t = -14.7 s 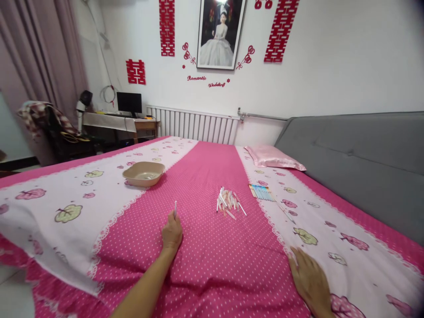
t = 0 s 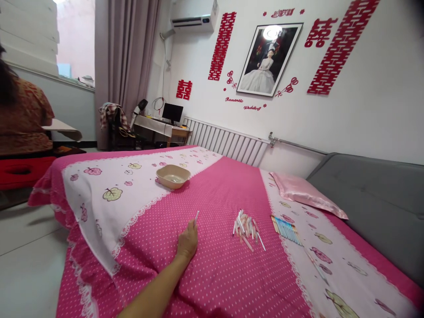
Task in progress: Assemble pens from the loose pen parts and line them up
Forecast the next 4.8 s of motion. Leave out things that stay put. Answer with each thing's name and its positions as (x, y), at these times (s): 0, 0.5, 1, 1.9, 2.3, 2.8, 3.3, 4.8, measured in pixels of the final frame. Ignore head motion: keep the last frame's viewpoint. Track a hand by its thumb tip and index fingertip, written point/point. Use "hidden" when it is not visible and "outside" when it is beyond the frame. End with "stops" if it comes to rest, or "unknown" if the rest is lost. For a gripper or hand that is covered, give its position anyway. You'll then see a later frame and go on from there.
translucent white pen barrel: (196, 218) (197, 218) (198, 216) (208, 197) (243, 185) (239, 194) (240, 196) (246, 201)
left hand: (194, 226)/(194, 222) (194, 226)/(195, 222) (195, 225)/(195, 221) (210, 205)/(209, 202) (244, 190)/(244, 190) (242, 198)/(242, 199) (242, 199)/(243, 201) (248, 204)/(249, 207)

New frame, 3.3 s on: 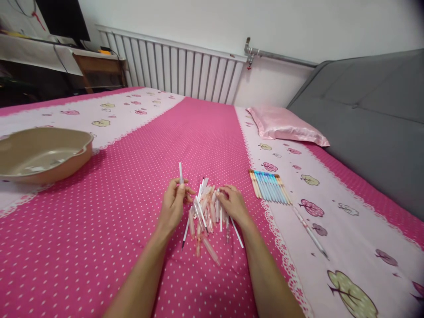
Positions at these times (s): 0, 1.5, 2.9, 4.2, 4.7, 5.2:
translucent white pen barrel: (181, 175) (194, 183) (209, 198) (210, 197) (211, 197) (210, 201)
left hand: (184, 183)/(189, 183) (197, 191)/(201, 192) (208, 205)/(213, 211) (212, 202)/(214, 212) (214, 203)/(214, 207) (210, 203)/(220, 214)
right hand: (218, 192)/(217, 190) (224, 179)/(227, 176) (216, 187)/(220, 171) (212, 190)/(208, 184) (212, 190)/(212, 184) (214, 191)/(208, 182)

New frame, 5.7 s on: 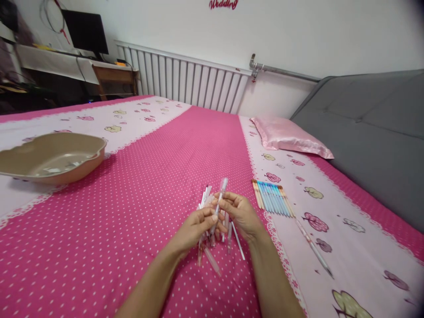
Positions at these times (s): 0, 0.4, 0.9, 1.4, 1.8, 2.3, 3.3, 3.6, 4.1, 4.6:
right hand: (219, 202)/(215, 196) (214, 204)/(219, 198) (221, 199)/(216, 185) (216, 206)/(216, 191) (219, 200)/(214, 187) (221, 199)/(215, 185) (216, 203)/(213, 187) (216, 204)/(213, 191) (215, 207)/(211, 198) (212, 206)/(211, 197)

